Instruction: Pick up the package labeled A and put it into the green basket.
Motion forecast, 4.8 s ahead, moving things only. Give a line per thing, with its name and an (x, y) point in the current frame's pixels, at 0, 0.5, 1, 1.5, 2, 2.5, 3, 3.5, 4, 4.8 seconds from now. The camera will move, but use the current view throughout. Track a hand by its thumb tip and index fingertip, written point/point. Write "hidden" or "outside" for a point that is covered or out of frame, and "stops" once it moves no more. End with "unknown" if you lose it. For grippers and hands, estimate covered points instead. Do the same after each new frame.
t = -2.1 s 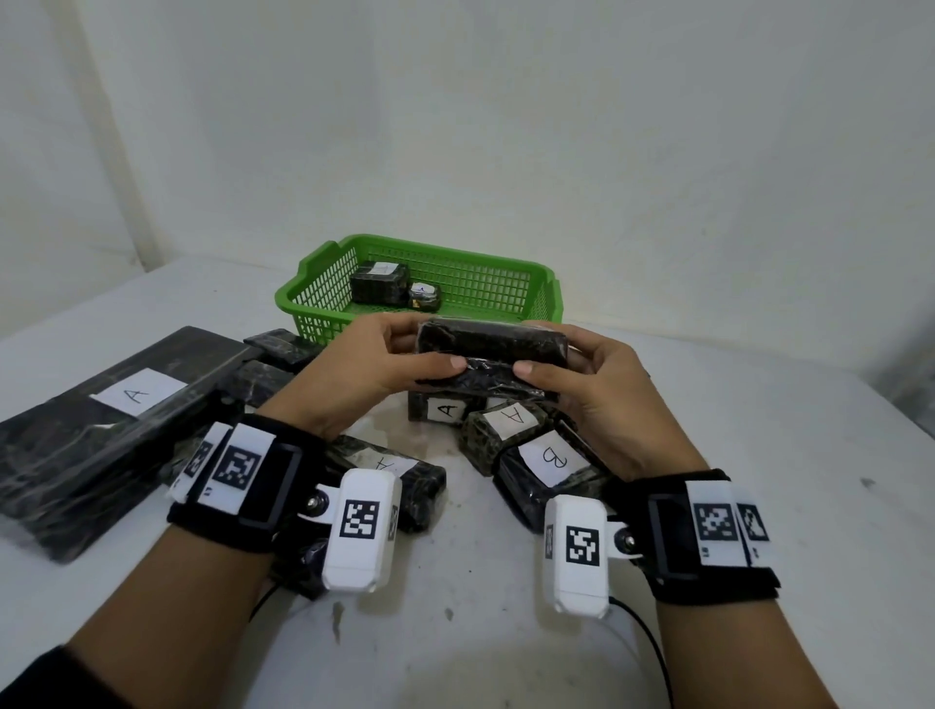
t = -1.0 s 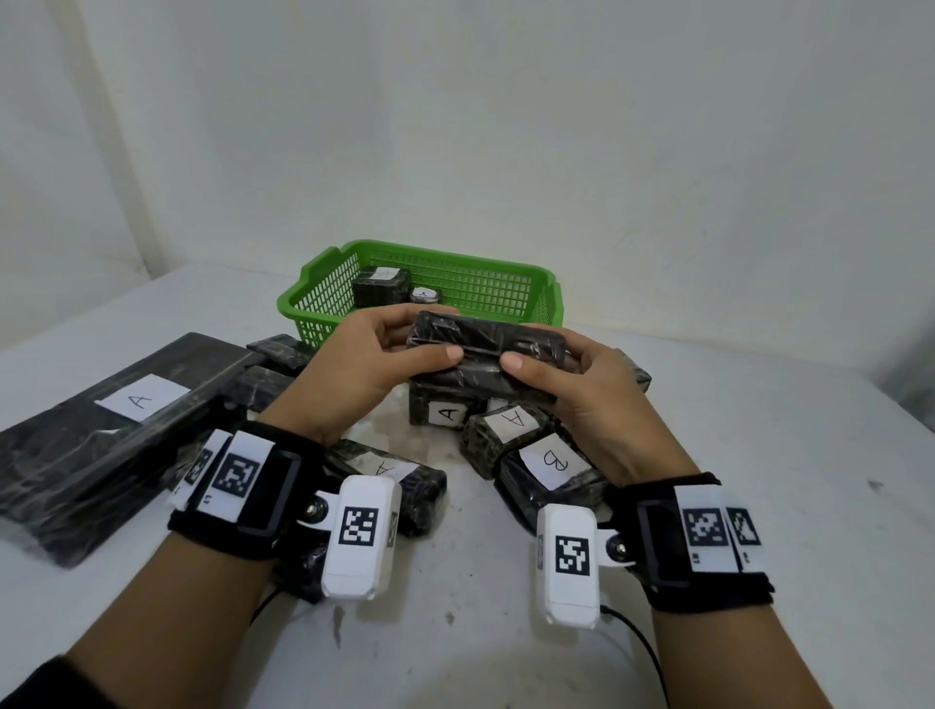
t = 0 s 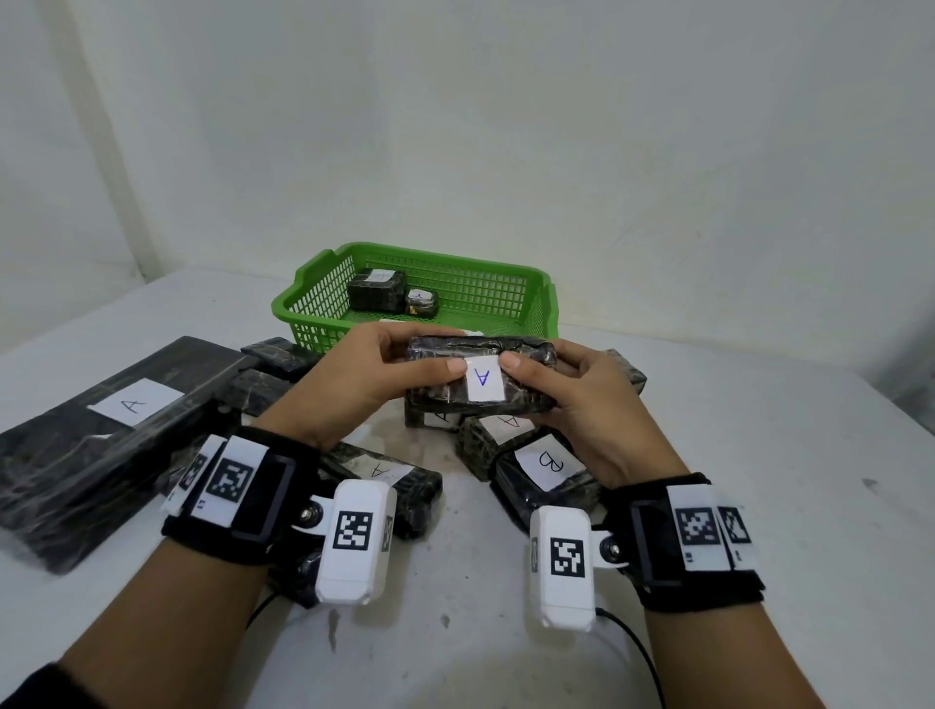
long black wrapped package with small blue A label: (482, 374) (486, 375) (485, 341) (481, 377) (475, 362) (476, 344) (460, 359) (493, 340) (490, 358) (476, 323)
left hand: (458, 374)/(465, 337) (459, 386)/(467, 341) (453, 400)/(449, 331) (470, 398)/(463, 328) (474, 366)/(489, 341) (471, 407)/(450, 297) (464, 362)/(445, 294) (496, 389)/(470, 293) (479, 393)/(478, 315) (491, 383)/(437, 282)
right hand: (508, 362)/(510, 347) (512, 365)/(516, 328) (516, 328)/(476, 340) (477, 357)/(465, 354) (483, 381)/(474, 338) (495, 338)/(464, 357) (475, 350)/(475, 333) (489, 356)/(475, 340) (488, 383)/(502, 309) (492, 326)/(477, 339)

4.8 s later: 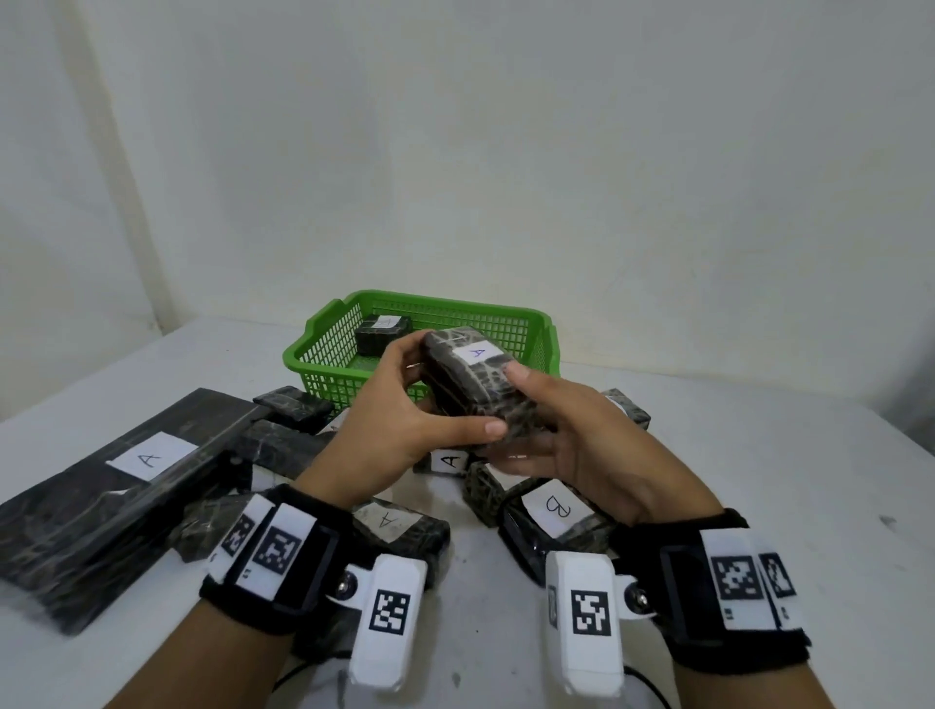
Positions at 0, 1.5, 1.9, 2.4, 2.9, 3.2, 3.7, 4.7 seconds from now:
long black wrapped package with small blue A label: (476, 380) (475, 304) (474, 325) (474, 343) stops
thick black wrapped package with large A label: (321, 632) (321, 632) (321, 632) (321, 632) (321, 632) (321, 632) (321, 632) (242, 604)
left hand: (493, 432)/(440, 333) (451, 291)/(448, 305) (454, 314)/(443, 326) unknown
right hand: (493, 377)/(479, 386) (491, 299)/(502, 307) (501, 305)/(500, 309) (489, 334)/(501, 332) (499, 296)/(511, 305) (480, 252)/(518, 234) (412, 351)/(460, 282) (276, 675)/(314, 511)

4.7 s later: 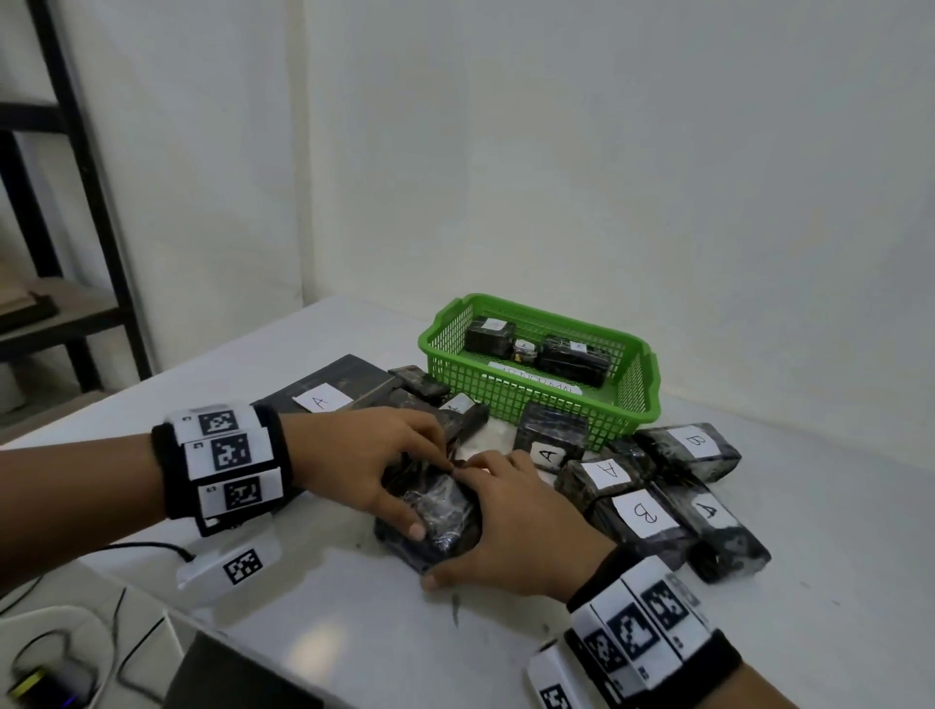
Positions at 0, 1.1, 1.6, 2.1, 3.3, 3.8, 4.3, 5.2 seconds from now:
thick black wrapped package with large A label: (430, 515) (574, 413) (573, 428) (572, 426) (583, 433) (581, 429) (595, 420) (579, 420)
left hand: (426, 531)/(459, 463) (565, 410)/(563, 390) (562, 422)/(549, 420) (561, 427)/(559, 398) (572, 418)/(571, 408) (570, 433)/(568, 392) (591, 447)/(591, 421) (563, 426)/(566, 379)
right hand: (419, 581)/(444, 470) (588, 416)/(592, 383) (592, 431)/(598, 403) (590, 437)/(605, 400) (608, 424)/(601, 412) (599, 433)/(604, 405) (618, 431)/(613, 402) (592, 438)/(615, 391)

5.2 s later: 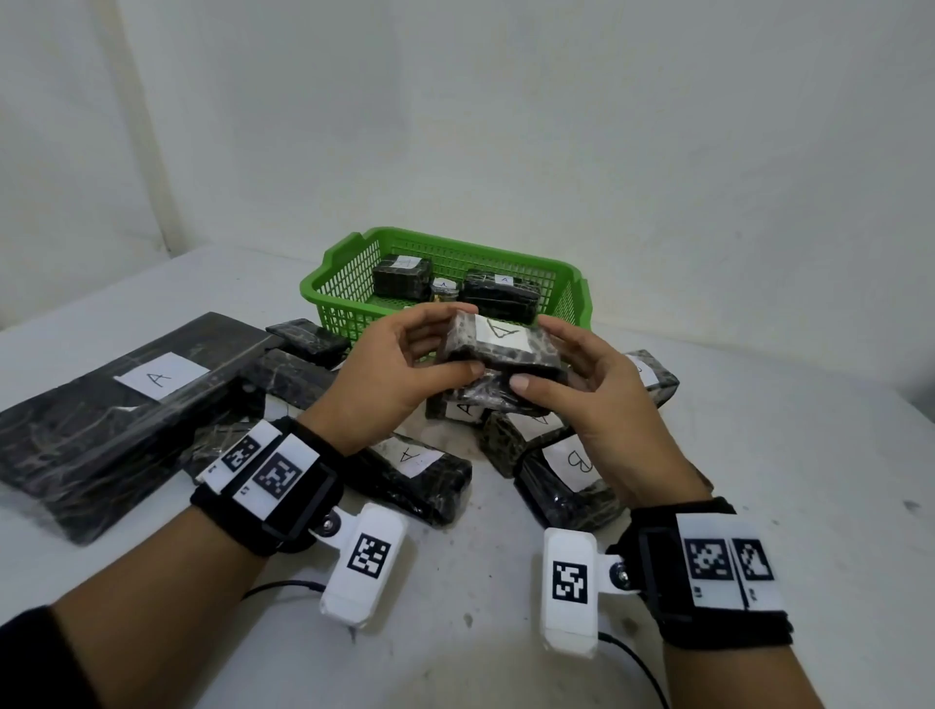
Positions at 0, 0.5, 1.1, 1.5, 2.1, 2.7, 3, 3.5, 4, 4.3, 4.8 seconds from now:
thick black wrapped package with large A label: (500, 363) (501, 375) (510, 367) (512, 358) (506, 369) (507, 384) (495, 374) (501, 361) (490, 363) (493, 364) (487, 338)
left hand: (476, 371)/(476, 313) (488, 368)/(490, 345) (481, 383)/(483, 337) (481, 388)/(480, 334) (485, 367)/(491, 331) (489, 434)/(498, 327) (481, 376)/(481, 319) (497, 376)/(499, 335) (476, 377)/(480, 313) (480, 384)/(479, 320) (472, 321)/(451, 302)
right hand: (511, 383)/(538, 322) (524, 373)/(526, 352) (515, 385)/(540, 318) (544, 344)/(515, 342) (514, 367)/(514, 339) (519, 367)/(514, 352) (501, 384)/(525, 315) (518, 375)/(531, 317) (506, 404)/(526, 319) (511, 392)/(524, 319) (518, 350)/(496, 350)

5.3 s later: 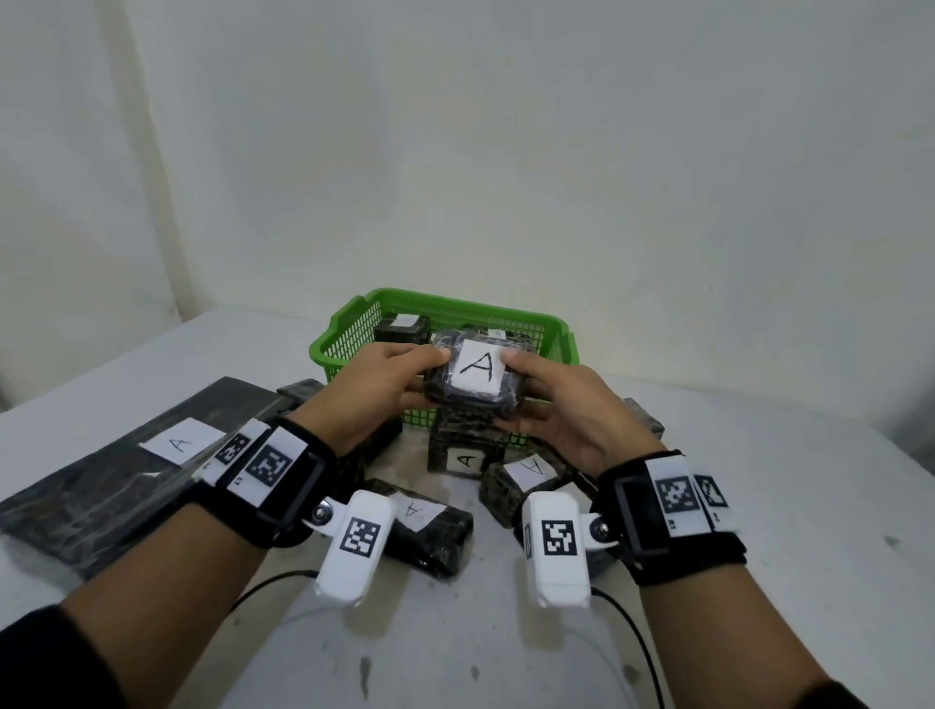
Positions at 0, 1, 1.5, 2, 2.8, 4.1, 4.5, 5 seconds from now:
thick black wrapped package with large A label: (478, 371) (392, 341) stops
flat black wrapped package with cream A label: (373, 436) (373, 436) (373, 436) (373, 436) (373, 436) (492, 426) (515, 418) (519, 414)
right hand: (499, 358)/(492, 370) (409, 332)/(419, 335) (399, 336)/(411, 335) (388, 302)/(418, 310) (339, 423)/(376, 346) (504, 415)/(512, 391) (542, 422)/(553, 391) (543, 439)/(562, 386)

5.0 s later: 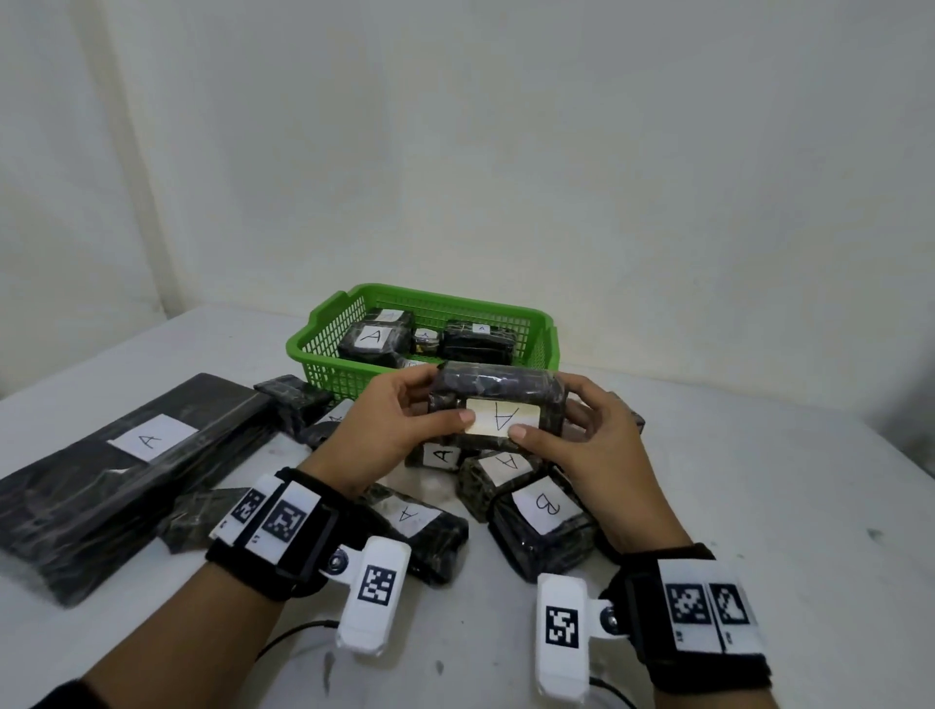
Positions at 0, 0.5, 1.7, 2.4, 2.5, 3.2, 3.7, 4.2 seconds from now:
flat black wrapped package with cream A label: (497, 408) (503, 412) (506, 432) (502, 430) (503, 423) (506, 431) (505, 419) (504, 414)
left hand: (468, 419)/(470, 384) (485, 428)/(482, 375) (477, 426)/(483, 387) (473, 433)/(482, 389) (474, 435)/(480, 388) (484, 445)/(490, 412) (489, 455)/(482, 396) (490, 435)/(482, 385)
right hand: (514, 433)/(535, 379) (520, 414)/(524, 395) (525, 421)/(533, 398) (514, 431)/(527, 403) (515, 427)/(525, 402) (515, 435)/(533, 394) (527, 410)/(543, 386) (513, 409)/(521, 374)

